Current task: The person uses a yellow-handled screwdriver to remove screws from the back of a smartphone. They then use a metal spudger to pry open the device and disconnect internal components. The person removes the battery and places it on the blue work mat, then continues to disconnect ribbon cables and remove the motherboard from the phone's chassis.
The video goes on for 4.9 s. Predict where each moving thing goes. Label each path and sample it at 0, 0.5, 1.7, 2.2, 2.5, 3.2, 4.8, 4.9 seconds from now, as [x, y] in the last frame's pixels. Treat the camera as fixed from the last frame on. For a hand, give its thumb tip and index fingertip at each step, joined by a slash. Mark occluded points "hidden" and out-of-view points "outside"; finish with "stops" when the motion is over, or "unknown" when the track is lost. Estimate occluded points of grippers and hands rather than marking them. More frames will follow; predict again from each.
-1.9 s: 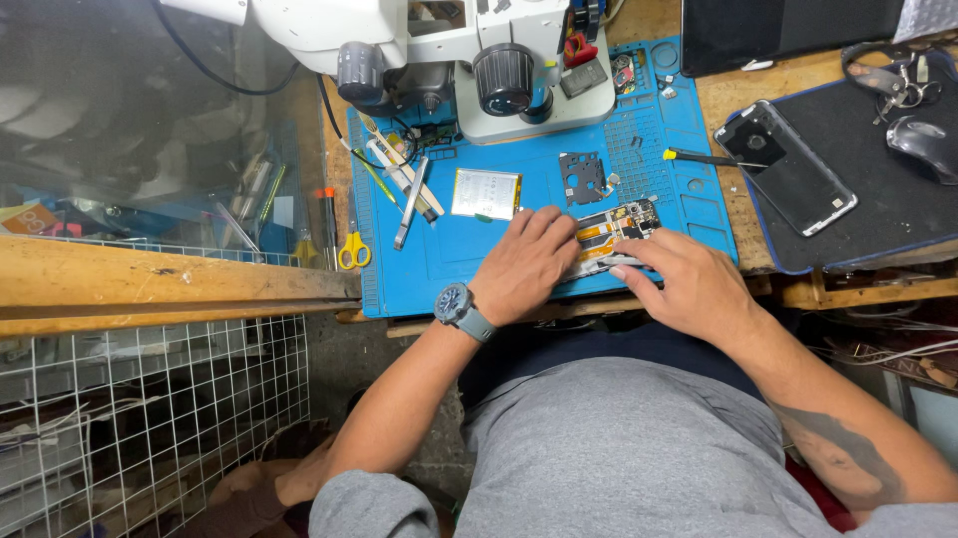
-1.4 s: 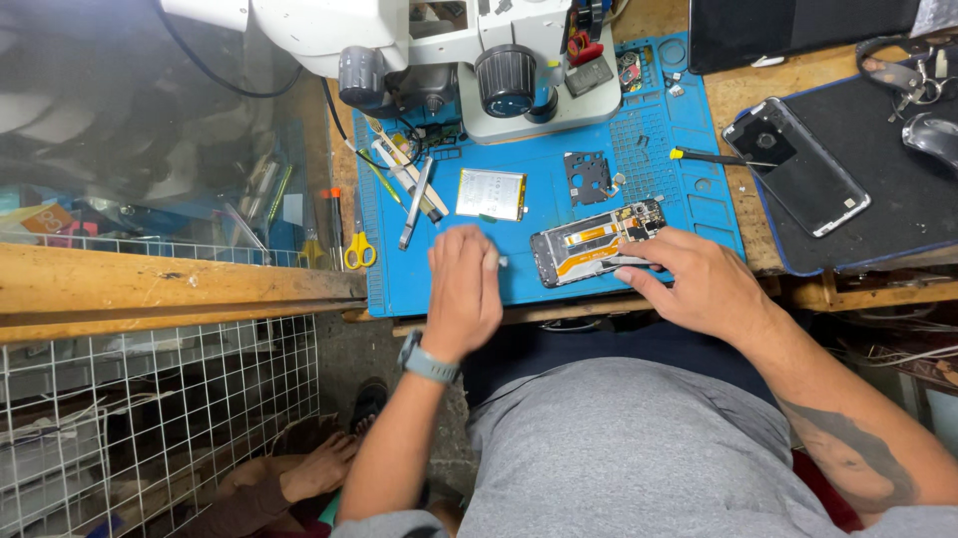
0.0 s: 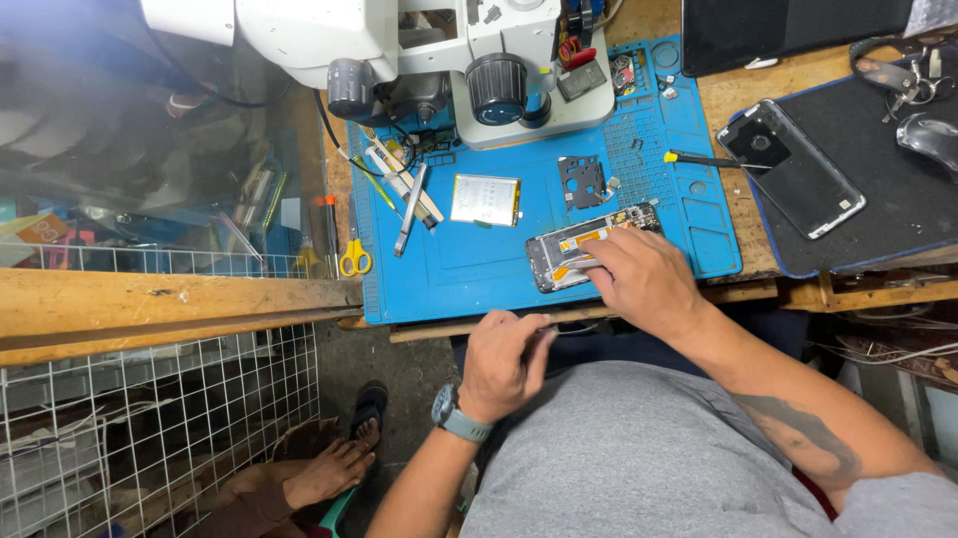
opened smartphone chassis with orange ribbon cables: [590, 248] [590, 248] [602, 242] [593, 228] [606, 231] [622, 212] [580, 257] [580, 257]
metal tweezers: [587, 263] [651, 267] [749, 222] [758, 220] [758, 220] [758, 220] [729, 214] [723, 216]
left hand: [553, 332]/[548, 317] [587, 320]/[558, 276] [596, 274]/[574, 232] [583, 261]/[545, 240] [603, 275]/[549, 243] [620, 259]/[581, 224] unknown
right hand: [594, 268]/[591, 251] [655, 273]/[659, 255] [716, 237]/[762, 197] [708, 244]/[754, 200] [690, 267]/[697, 225] [634, 271]/[622, 224] [731, 223]/[738, 223] [729, 224]/[735, 222]

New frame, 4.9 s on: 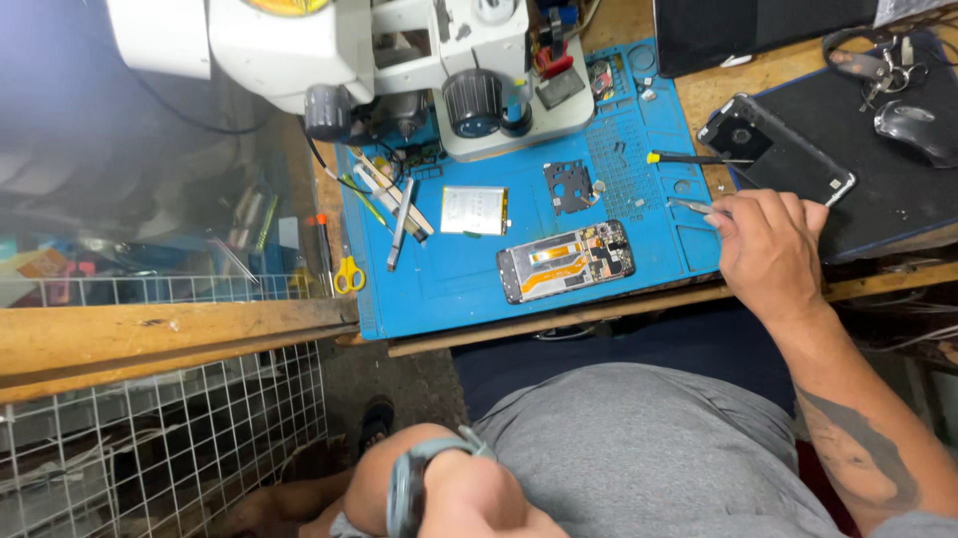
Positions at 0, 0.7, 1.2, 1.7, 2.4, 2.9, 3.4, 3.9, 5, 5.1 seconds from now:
opened smartphone chassis with orange ribbon cables: [564, 262] [579, 248] [586, 246] [593, 251] [591, 256] stops
metal tweezers: [709, 211] [746, 207] stops
left hand: [616, 471]/[625, 448] [558, 288]/[533, 204] [564, 281]/[533, 217] [557, 272]/[546, 239] [555, 272]/[550, 255] stops
right hand: [717, 218]/[723, 217] [614, 273]/[618, 226] [616, 280]/[637, 210] [617, 280]/[645, 224] [620, 272]/[638, 248] [617, 273]/[611, 261] stops

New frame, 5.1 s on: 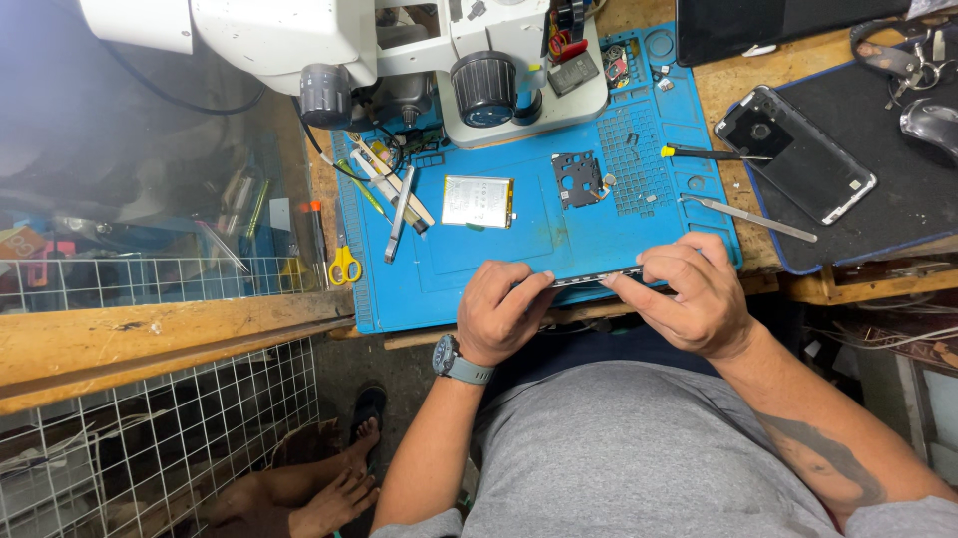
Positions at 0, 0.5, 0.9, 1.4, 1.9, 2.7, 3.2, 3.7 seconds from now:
opened smartphone chassis with orange ribbon cables: [585, 278] [586, 280] [586, 279] [586, 279] [582, 275] [579, 258] stops
left hand: [553, 289]/[548, 274] [553, 290]/[549, 275] [553, 290]/[550, 275] [554, 290]/[548, 275] [551, 286]/[546, 269] [545, 273]/[541, 230] [571, 295]/[541, 230] [572, 299]/[545, 224]
right hand: [620, 286]/[608, 279] [622, 288]/[611, 281] [621, 288]/[610, 280] [622, 289]/[609, 280] [619, 285]/[604, 273] [642, 262]/[650, 242] [805, 325]/[858, 318] [853, 303]/[893, 289]

